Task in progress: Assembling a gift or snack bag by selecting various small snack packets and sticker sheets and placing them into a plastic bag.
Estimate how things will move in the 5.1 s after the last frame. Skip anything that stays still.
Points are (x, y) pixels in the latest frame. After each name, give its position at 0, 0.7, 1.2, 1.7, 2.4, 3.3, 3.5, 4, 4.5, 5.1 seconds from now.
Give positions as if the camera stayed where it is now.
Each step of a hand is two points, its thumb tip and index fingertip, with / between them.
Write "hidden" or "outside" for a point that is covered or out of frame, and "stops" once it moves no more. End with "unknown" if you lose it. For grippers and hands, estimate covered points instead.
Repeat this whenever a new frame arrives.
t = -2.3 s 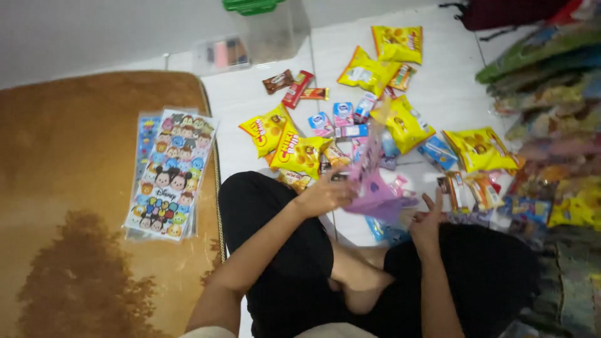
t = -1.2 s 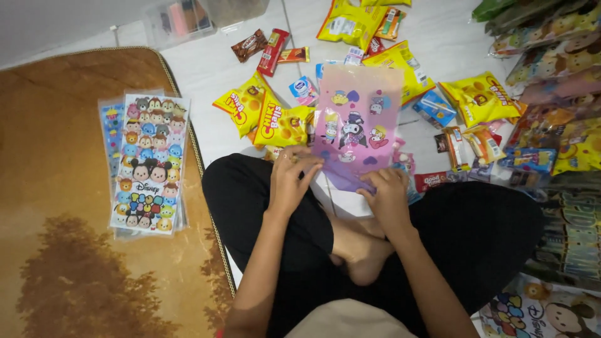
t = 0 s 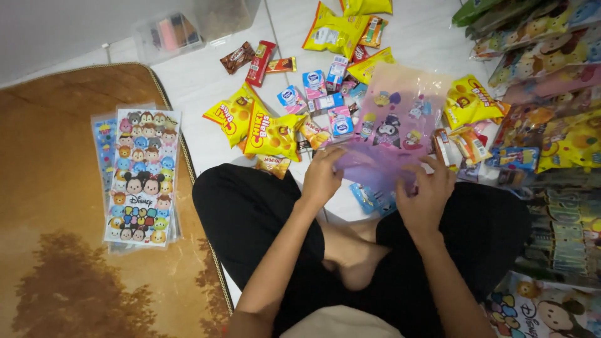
pink and purple cartoon gift bag: (394, 127) (401, 120) (397, 118) (402, 121) (412, 127) (398, 138) (405, 158) (370, 165) (387, 151) (367, 134)
blue and brown milk carton: (326, 102) (338, 99) (308, 106) (358, 160) (336, 171) (328, 173) (342, 176) hidden hidden hidden
left hand: (342, 171)/(347, 152) (333, 110)/(342, 103) (300, 126)/(297, 92) (353, 177)/(357, 148) (335, 181)/(334, 157) (333, 203)/(326, 154) (328, 199)/(326, 165) (320, 155)/(323, 155) (321, 130)/(326, 129) (313, 137)/(267, 93)
right hand: (401, 175)/(407, 171) (398, 158)/(400, 157) (395, 151)/(399, 148) (395, 153)/(399, 151) (392, 153)/(395, 153) (382, 176)/(378, 162) (390, 175)/(381, 163) (420, 154)/(413, 143) (438, 125)/(434, 120) (432, 113)/(438, 109)

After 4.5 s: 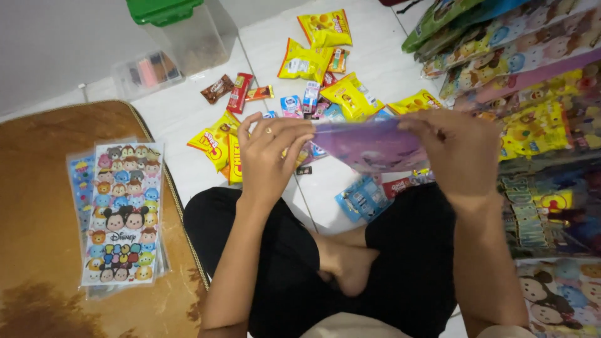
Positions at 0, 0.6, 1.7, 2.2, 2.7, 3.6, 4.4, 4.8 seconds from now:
pink and purple cartoon gift bag: (368, 146) (348, 136) (353, 96) (349, 100) (346, 109) (343, 134) (363, 111) (337, 111)
left hand: (309, 133)/(314, 132) (301, 142)/(257, 107) (327, 154)/(327, 158) (317, 146)/(327, 149) (331, 155)/(329, 149) (332, 153)/(339, 157) (328, 156)/(322, 139) (319, 150)/(314, 138)
right hand: (406, 120)/(402, 116) (399, 111)/(404, 108) (364, 152)/(371, 147) (365, 135)/(377, 126) (350, 152)/(355, 159) (357, 206)/(358, 196) (386, 156)/(389, 161) (373, 145)/(373, 142)

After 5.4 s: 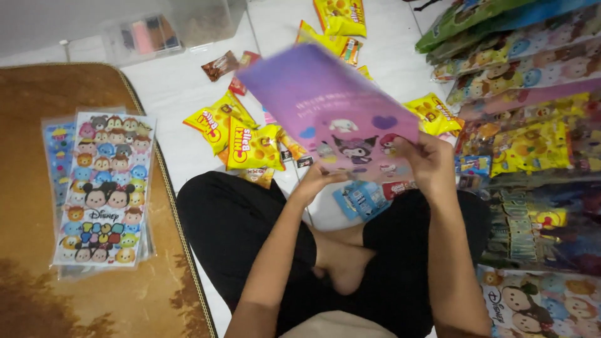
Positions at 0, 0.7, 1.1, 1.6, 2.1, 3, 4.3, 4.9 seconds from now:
pink and purple cartoon gift bag: (338, 117) (366, 148) (374, 150) (389, 150) (404, 153) (402, 189) (404, 191) (400, 184)
left hand: (349, 182)/(345, 162) (336, 175)/(317, 153) (336, 160)/(324, 145) (370, 164)/(372, 142) (356, 148)/(364, 149) (321, 202)/(364, 154) (342, 218)/(373, 158) (341, 199)/(375, 146)
right hand: (391, 137)/(394, 149) (387, 159)/(397, 148) (396, 139)/(408, 127) (398, 142)/(410, 122) (444, 132)/(449, 122) (445, 215)/(436, 162) (438, 219)/(440, 162) (406, 174)/(417, 161)

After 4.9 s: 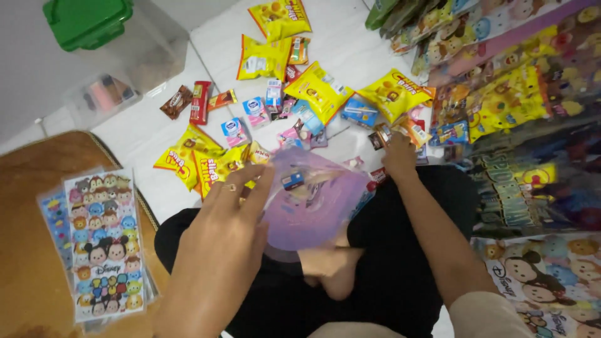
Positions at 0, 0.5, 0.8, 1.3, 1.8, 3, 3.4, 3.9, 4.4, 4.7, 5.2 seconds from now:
pink and purple cartoon gift bag: (312, 199) (316, 197) (309, 204) (312, 199) (322, 204) (314, 198) (319, 194) (319, 196) (310, 189) (311, 192) (309, 186)
blue and brown milk carton: (293, 180) hidden hidden hidden (292, 181) hidden (314, 176) (309, 185) (302, 189) (321, 180) (307, 184)
orange and brown wafer packet: (384, 137) (451, 85) (321, 200) (316, 189) (312, 181) hidden hidden hidden hidden hidden hidden
red Good Time cookie packet: (377, 175) hidden hidden hidden hidden (318, 172) (323, 177) (324, 173) (321, 179) hidden hidden
cream and orange snack packet: (414, 132) (414, 132) (414, 132) (414, 132) (414, 132) (414, 132) (403, 129) (419, 149) (330, 176) hidden hidden
left hand: (257, 228)/(271, 170) (252, 230)/(276, 169) (248, 235)/(272, 172) (256, 237)/(277, 170) (264, 225)/(281, 171) (267, 229)/(285, 170) (273, 217)/(283, 163) (277, 212)/(286, 158) (269, 206)/(278, 150) (271, 208)/(274, 158) (267, 201)/(275, 150)
right hand: (387, 156)/(395, 140) (478, 98)/(483, 87) (334, 201)/(343, 203) (364, 174)/(362, 155) (372, 180)/(369, 167) (439, 87)/(437, 75) (406, 139)/(412, 121) (443, 166)/(453, 137) (406, 72)/(401, 60) (395, 138)/(405, 119) (363, 148)/(373, 126)

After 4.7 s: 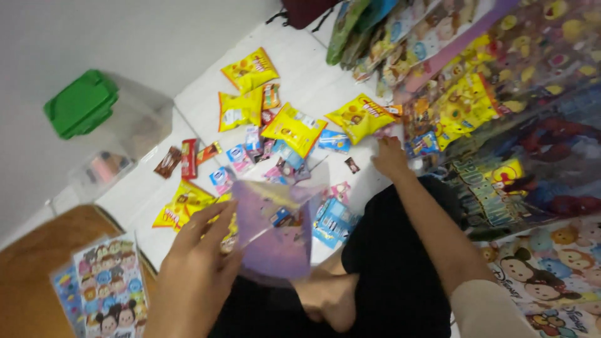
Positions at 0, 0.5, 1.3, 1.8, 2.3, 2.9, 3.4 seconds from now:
pink and purple cartoon gift bag: (274, 230) (272, 224) (250, 233) (242, 235) (270, 221) (269, 222) (250, 249)
blue and brown milk carton: (282, 217) (268, 223) (242, 235) (235, 234) hidden hidden hidden
small pink and dark candy packets: (352, 165) (347, 161) (317, 161) hidden hidden hidden hidden
yellow Chiki Balls snack bag: (362, 117) (362, 117) (362, 117) (362, 117) (359, 117) (345, 86) (275, 182)
left hand: (239, 251)/(233, 205) (235, 245)/(234, 197) (224, 249)/(232, 197) (237, 242)/(225, 200) (236, 253)/(231, 208) (231, 240)/(228, 192) (216, 247)/(221, 199)
right hand: (373, 157)/(378, 138) (345, 172)/(351, 150) (353, 150)/(357, 148) (344, 109)/(355, 83) (363, 112)/(369, 117) (355, 95)/(339, 74) (296, 202)/(295, 148)

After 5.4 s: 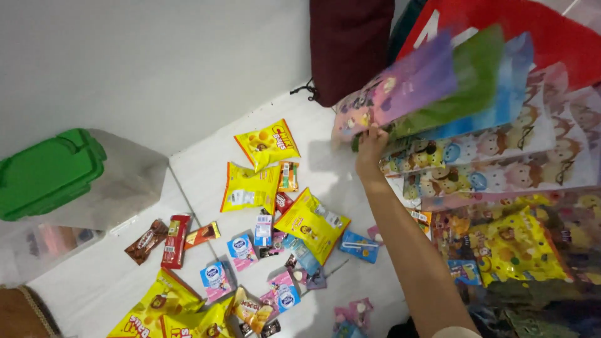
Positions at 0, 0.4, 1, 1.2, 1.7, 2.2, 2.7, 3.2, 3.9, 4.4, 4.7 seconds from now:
pink and purple cartoon gift bag: (394, 92) (337, 135) (337, 135) (337, 135) (337, 135) (337, 135) (337, 135) (337, 135) (337, 135) hidden hidden
Disney Tsum Tsum gift bag: outside outside outside outside outside outside outside (290, 327) outside outside outside
right hand: (375, 125)/(377, 132) (355, 186)/(355, 182) (344, 318)/(343, 311) (347, 308)/(348, 300) (345, 310)/(345, 302) (348, 304)/(348, 295) (339, 315)/(342, 289) (345, 313)/(351, 284) (325, 335)/(329, 311) outside/(330, 323) (320, 337)/(329, 320)

